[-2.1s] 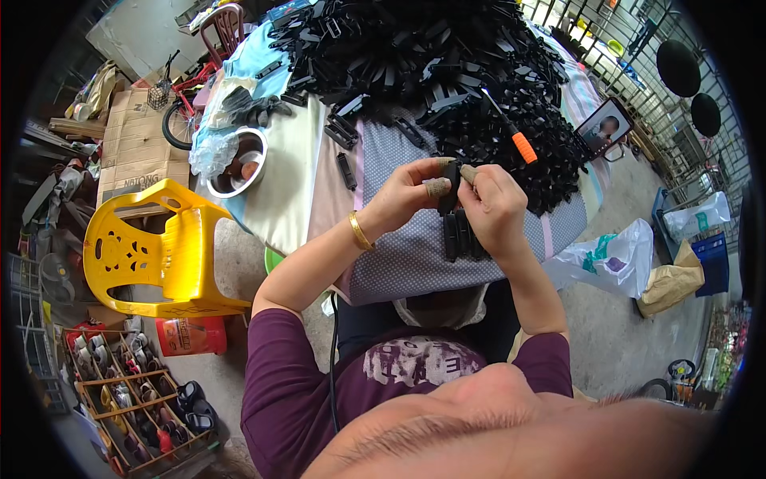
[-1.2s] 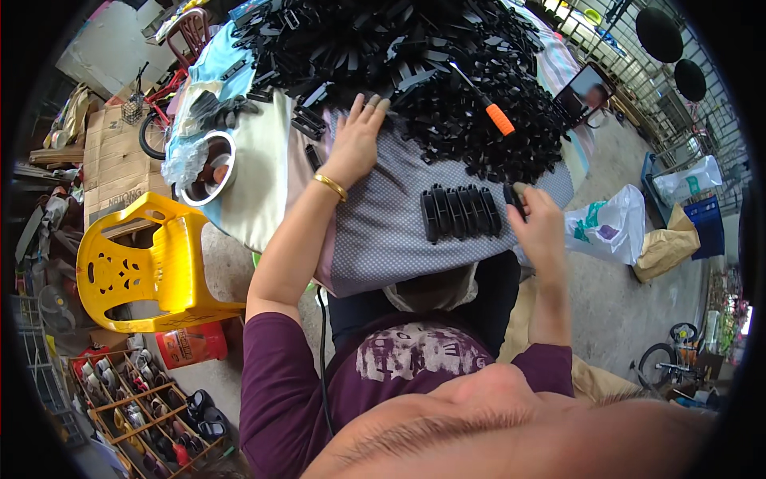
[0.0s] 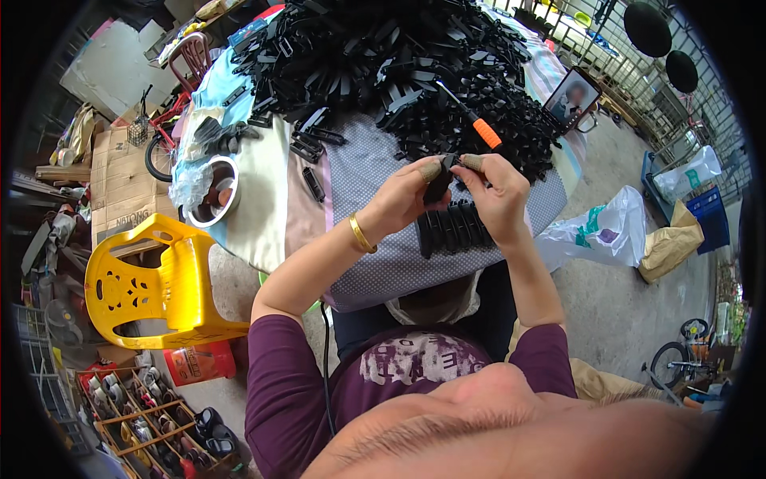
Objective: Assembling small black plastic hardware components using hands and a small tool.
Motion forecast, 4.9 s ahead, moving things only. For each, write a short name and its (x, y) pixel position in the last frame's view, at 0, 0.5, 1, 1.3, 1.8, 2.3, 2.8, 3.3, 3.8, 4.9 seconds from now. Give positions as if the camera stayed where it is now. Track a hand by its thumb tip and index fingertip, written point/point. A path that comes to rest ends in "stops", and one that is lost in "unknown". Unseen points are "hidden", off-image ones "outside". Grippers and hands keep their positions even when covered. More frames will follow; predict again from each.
black plastic clip: (439, 180) (438, 185) (480, 188) (508, 219) stops
black plastic clip: (314, 184) (314, 184) (314, 184) (314, 176) (370, 163) (422, 183) (423, 188) (414, 186) (398, 241) (409, 233)
left hand: (431, 162)/(449, 163) (436, 176)/(450, 163) (447, 189)/(455, 166) (336, 170)/(312, 143) (372, 170)/(370, 144) (417, 178)/(430, 162) (417, 183)/(431, 167) (415, 183)/(428, 171) (389, 237)/(401, 216) (331, 139)/(336, 126)
right hand: (458, 171)/(465, 163) (452, 182)/(452, 163) (483, 206)/(488, 175) (508, 220)/(512, 206) (511, 197)/(511, 189) (490, 180)/(489, 170) (438, 171)/(436, 162) (412, 199)/(421, 170) (514, 190)/(514, 181) (524, 200)/(524, 192)

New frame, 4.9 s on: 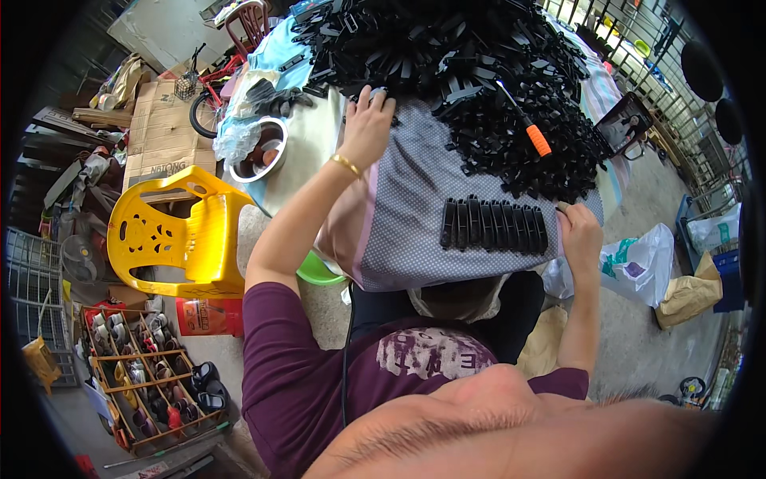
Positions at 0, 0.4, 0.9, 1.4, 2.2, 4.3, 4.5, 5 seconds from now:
black plastic clip: (383, 117) (447, 162) (458, 220) (434, 221) (438, 226) (430, 221) stops
black plastic clip: hidden (359, 118) (359, 118) (359, 118) (359, 118) (387, 125) (412, 141) (444, 195)
left hand: (385, 120)/(392, 107) (455, 150)/(460, 138) (448, 225)/(465, 206) (443, 230)/(445, 206) (436, 235)/(444, 205) (385, 136)/(394, 119) (411, 141)/(409, 126) (441, 185)/(454, 171)
right hand: (562, 214)/(563, 206) (531, 210)/(534, 202) (473, 215)/(475, 208) (466, 225)/(470, 215) (453, 232)/(453, 218) (540, 190)/(541, 181) (532, 192)/(533, 183) (516, 186)/(514, 167)

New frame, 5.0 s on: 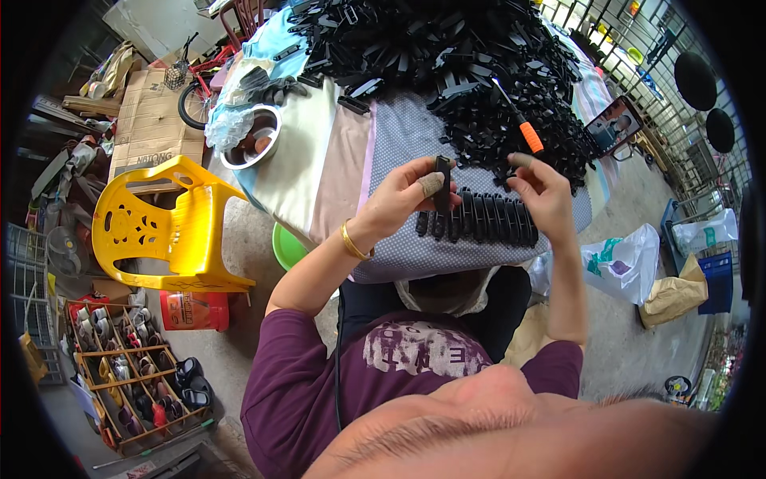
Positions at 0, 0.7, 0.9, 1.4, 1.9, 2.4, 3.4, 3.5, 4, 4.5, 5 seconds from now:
black plastic clip: (442, 184) (447, 209) (440, 207) (435, 214) (428, 206) (400, 201) (406, 207) stops
black plastic clip: (353, 105) (353, 105) (353, 105) (353, 105) (353, 105) (353, 105) (424, 167) (444, 191) (444, 213) (428, 210) (381, 199)
left hand: (437, 176)/(450, 163) (445, 209)/(450, 183) (449, 212)/(454, 183) (435, 207)/(450, 190) (428, 202)/(437, 183) (403, 193)/(407, 177) (428, 168)/(435, 154) (441, 185)/(455, 173) (438, 205)/(454, 188) (431, 205)/(445, 188) (377, 195)/(384, 167)
right hand: (510, 180)/(509, 161) (463, 205)/(469, 200) (456, 205)/(460, 198) (456, 212)/(458, 206) (434, 226)/(445, 202) (528, 177)/(535, 169) (469, 201)/(476, 189) (457, 199)/(463, 186) (458, 204)/(461, 192) (434, 230)/(439, 203) (514, 173)/(518, 169)

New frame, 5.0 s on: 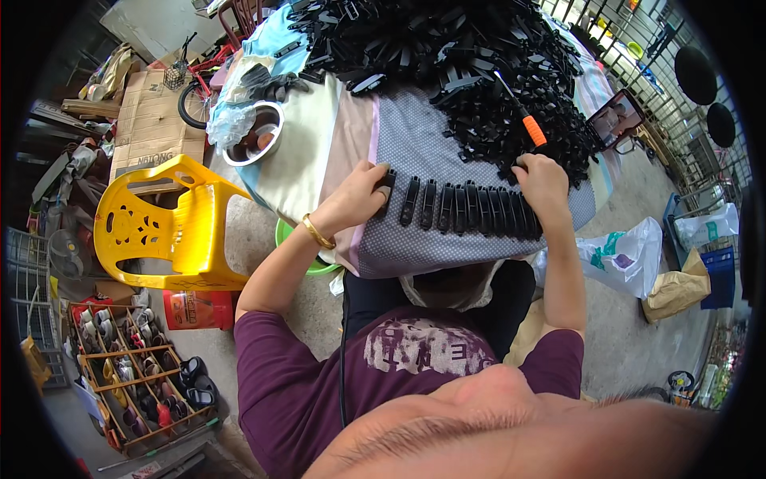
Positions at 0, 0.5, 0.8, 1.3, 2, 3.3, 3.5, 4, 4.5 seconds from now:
orange-handled screwdriver: (525, 115) (525, 115) (525, 115) (525, 115) (525, 115) (523, 112) (533, 129) (561, 184) (566, 183)
black plastic clip: (366, 83) (366, 83) (365, 82) (440, 176) (458, 216) (381, 187) (385, 193) hidden hidden
left hand: (380, 190)/(386, 162) (373, 109)/(371, 96) (374, 95)/(367, 81) (428, 159)/(455, 163) (450, 199)/(465, 197) (378, 176)/(385, 167) (385, 180)/(389, 163) (552, 156)/(550, 123) (578, 182)/(575, 186)
right hand: (516, 166)/(520, 162) (519, 169)/(521, 164) (524, 159)/(525, 148) (482, 167)/(480, 161) (472, 198)/(474, 193) (521, 122)/(529, 114) (535, 116)/(540, 110) (561, 158)/(552, 178) (538, 180)/(547, 168)

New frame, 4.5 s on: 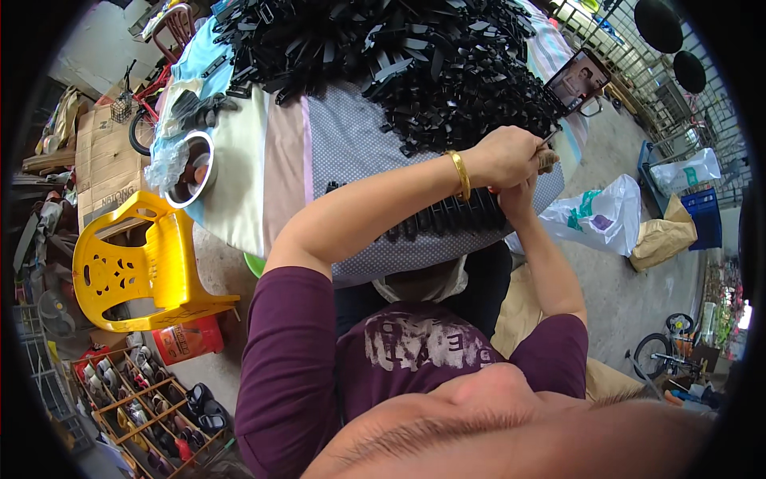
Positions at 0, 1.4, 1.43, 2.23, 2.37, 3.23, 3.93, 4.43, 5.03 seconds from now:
orange-handled screwdriver: (527, 162) (476, 148) (475, 148) (461, 150) (454, 147) (431, 146) (409, 149) (389, 145) (356, 145)
left hand: (541, 157)/(538, 160) (504, 135)/(503, 142) (503, 135)/(502, 142) (484, 135)/(488, 143) (479, 130)/(485, 140) (455, 129)/(458, 138) (432, 128)/(436, 139) (404, 123)/(414, 133) (371, 121)/(385, 131)
right hand: (495, 160)/(503, 145) (466, 139)/(461, 131) (465, 138)/(460, 133) (448, 140)/(444, 136) (441, 137)/(437, 140) (413, 137)/(413, 144) (388, 142)/(391, 150) (367, 144)/(372, 151) (344, 139)/(346, 146)

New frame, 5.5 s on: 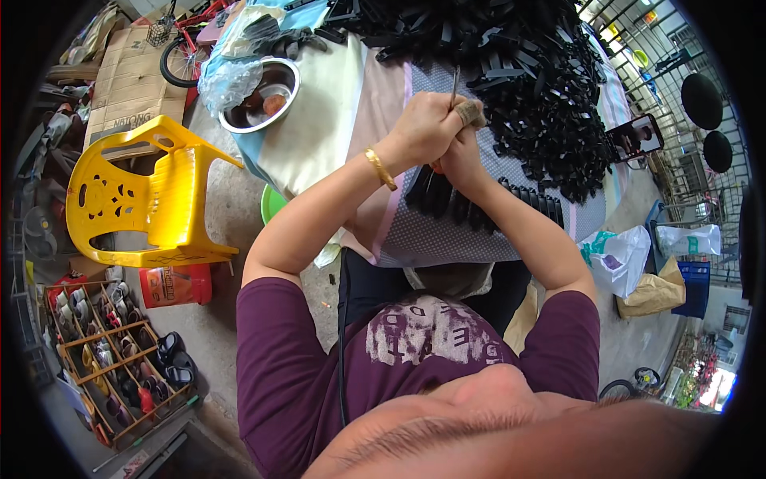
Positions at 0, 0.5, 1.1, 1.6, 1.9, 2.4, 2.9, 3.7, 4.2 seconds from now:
orange-handled screwdriver: (446, 125) (433, 121) (462, 102) (476, 151) (476, 151) (476, 151) (476, 151) (540, 190) (547, 188)
row of black plastic clips: (473, 205) (473, 205) (473, 205) (504, 210) (505, 234) (501, 271) hidden hidden hidden
left hand: (472, 110)/(477, 121) (458, 100)/(465, 112) (438, 157)/(431, 126) (473, 234)/(489, 184) (473, 251)/(494, 213) (472, 288)/(494, 272) (491, 291)/(506, 281) outside (436, 19)/(425, 2)
right hand: (432, 117)/(430, 125) (418, 109)/(418, 128) (451, 109)/(458, 96) (515, 227)/(540, 204) (507, 253)/(531, 234) (485, 275)/(498, 259) (503, 288)/(496, 278) (539, 209)/(549, 197) (549, 201)/(556, 188)

